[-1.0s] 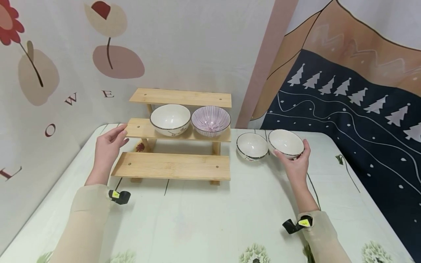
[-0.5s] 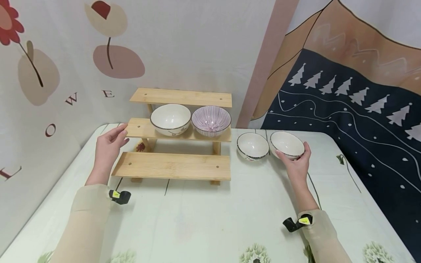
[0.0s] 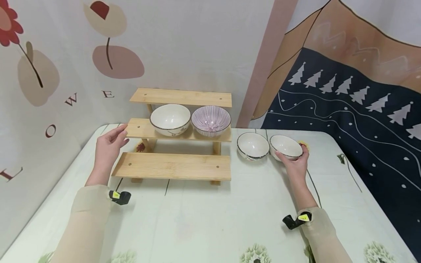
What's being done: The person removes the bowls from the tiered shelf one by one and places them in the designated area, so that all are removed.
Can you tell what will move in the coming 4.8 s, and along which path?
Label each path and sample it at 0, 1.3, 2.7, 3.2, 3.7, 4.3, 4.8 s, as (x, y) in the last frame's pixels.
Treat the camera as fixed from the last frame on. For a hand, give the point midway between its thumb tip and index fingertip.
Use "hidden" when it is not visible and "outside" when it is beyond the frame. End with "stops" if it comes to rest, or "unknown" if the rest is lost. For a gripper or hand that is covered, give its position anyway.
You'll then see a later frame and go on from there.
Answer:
right hand: (286, 148) (284, 149) (290, 149) (293, 142) (283, 137) (269, 131) (253, 128)

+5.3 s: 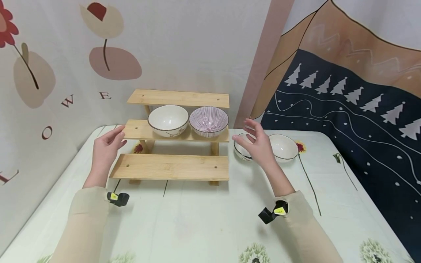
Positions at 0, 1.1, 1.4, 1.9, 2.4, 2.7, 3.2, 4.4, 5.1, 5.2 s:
purple striped bowl: (209, 121) (209, 121) (209, 121) (209, 121) (209, 121) (214, 122) (224, 128) (249, 146) (252, 154) (252, 155)
right hand: (234, 128) (216, 122) (213, 120) (209, 118) (209, 119) (213, 121) (224, 127) (250, 145) (253, 155) (253, 156)

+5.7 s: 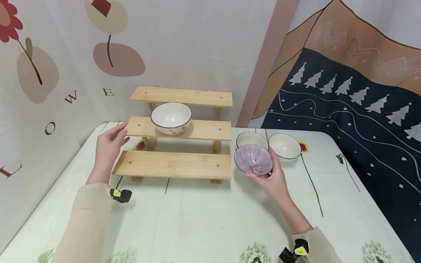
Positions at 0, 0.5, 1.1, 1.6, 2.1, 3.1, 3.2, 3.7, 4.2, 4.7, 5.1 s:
purple striped bowl: (253, 160) (253, 166) (250, 173) (254, 174) stops
right hand: (254, 160) (254, 167) (250, 172) (253, 174) (254, 175) (260, 159) (261, 155) (253, 140) (235, 129) (211, 116) (190, 114)

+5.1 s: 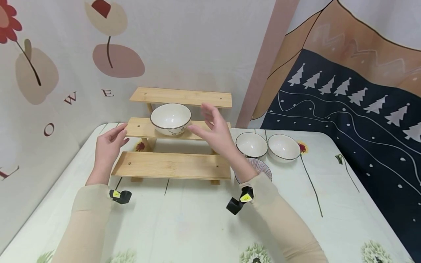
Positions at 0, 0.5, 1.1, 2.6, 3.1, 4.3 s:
white floral bowl with dark rim: (171, 119) (171, 119) (171, 119) (179, 121) (191, 122) (231, 134)
right hand: (189, 115) (177, 116) (174, 116) (178, 118) (190, 119) (232, 133)

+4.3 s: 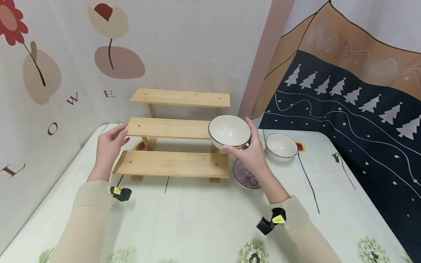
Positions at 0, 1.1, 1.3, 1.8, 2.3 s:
white floral bowl with dark rim: (230, 133) (275, 152) (281, 155) (290, 166) (288, 175)
right hand: (230, 131) (276, 151) (282, 155) (291, 167) (291, 175)

